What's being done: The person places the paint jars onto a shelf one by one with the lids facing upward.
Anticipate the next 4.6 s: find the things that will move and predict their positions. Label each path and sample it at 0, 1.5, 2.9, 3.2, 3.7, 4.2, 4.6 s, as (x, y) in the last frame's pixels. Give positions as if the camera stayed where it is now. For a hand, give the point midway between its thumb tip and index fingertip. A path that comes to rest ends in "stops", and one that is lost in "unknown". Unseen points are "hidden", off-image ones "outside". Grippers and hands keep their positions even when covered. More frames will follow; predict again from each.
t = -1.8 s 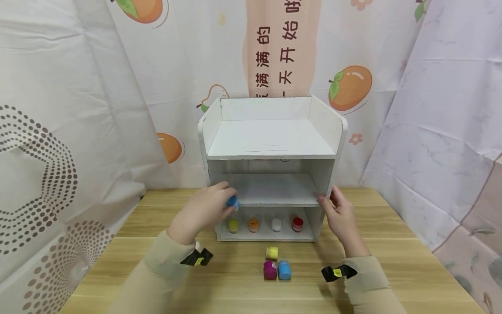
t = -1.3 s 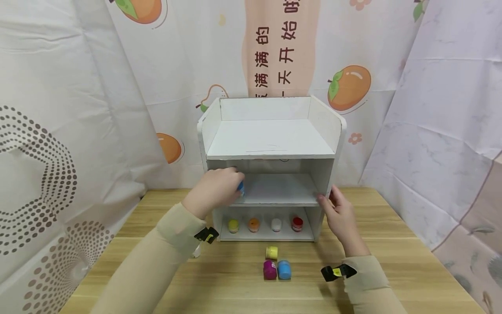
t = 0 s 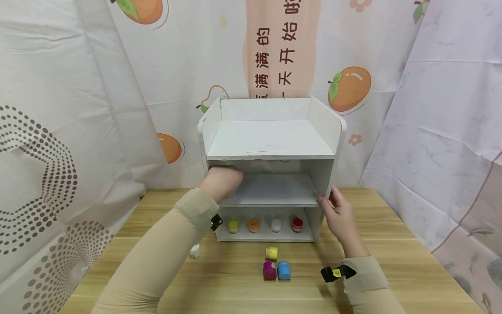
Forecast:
left hand: (237, 183) (243, 187) (195, 203) (193, 205) (196, 216) (204, 234) (202, 243)

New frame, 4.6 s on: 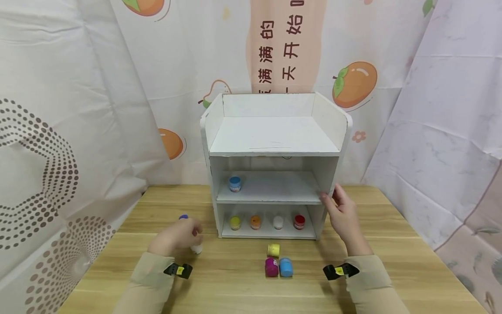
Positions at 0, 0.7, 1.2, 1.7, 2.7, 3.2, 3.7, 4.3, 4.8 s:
white paint jar: (197, 248) (197, 246) (198, 246) (198, 244) (199, 243) (202, 244) (209, 240) (215, 233) (228, 225)
left hand: (204, 239) (202, 246) (203, 242) (201, 244) (202, 246) (207, 248) (215, 244) (221, 236) (232, 227)

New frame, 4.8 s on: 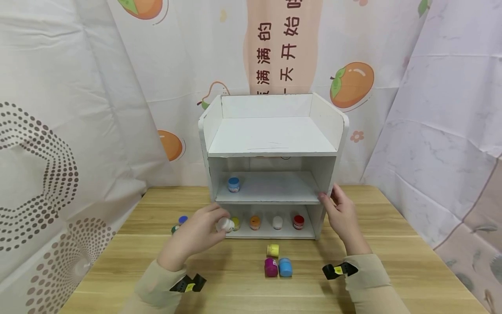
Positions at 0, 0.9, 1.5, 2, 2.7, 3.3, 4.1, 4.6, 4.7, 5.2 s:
white paint jar: (227, 225) (245, 197) (251, 187) (255, 181) stops
left hand: (231, 227) (251, 199) (254, 188) (258, 183) (260, 190) (260, 190) (263, 185) (250, 189) (244, 189) (213, 186)

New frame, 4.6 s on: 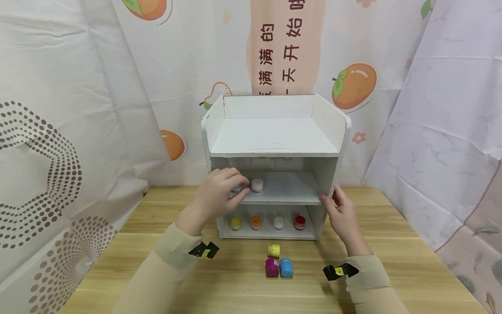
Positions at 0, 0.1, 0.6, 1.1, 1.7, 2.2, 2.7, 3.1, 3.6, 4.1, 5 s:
left hand: (252, 189) (246, 189) (216, 186) (200, 187) (189, 200) (187, 217) (185, 232) (184, 234) (182, 234) (182, 232) (175, 228)

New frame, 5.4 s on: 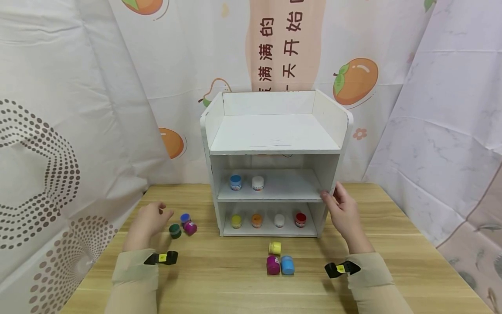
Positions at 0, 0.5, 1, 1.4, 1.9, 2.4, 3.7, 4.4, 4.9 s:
left hand: (171, 211) (177, 222) (179, 229) (182, 231) (179, 231) (181, 235) (180, 234) (181, 236) (186, 228)

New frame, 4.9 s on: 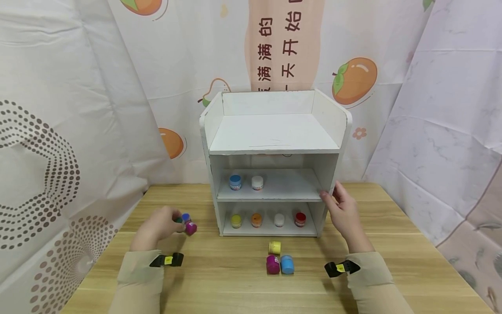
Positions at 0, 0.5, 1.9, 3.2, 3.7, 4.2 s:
dark green paint jar: (179, 222) (189, 219) (224, 219) (269, 195) (275, 182) (280, 177)
left hand: (186, 228) (197, 222) (233, 221) (279, 195) (284, 184) (287, 182)

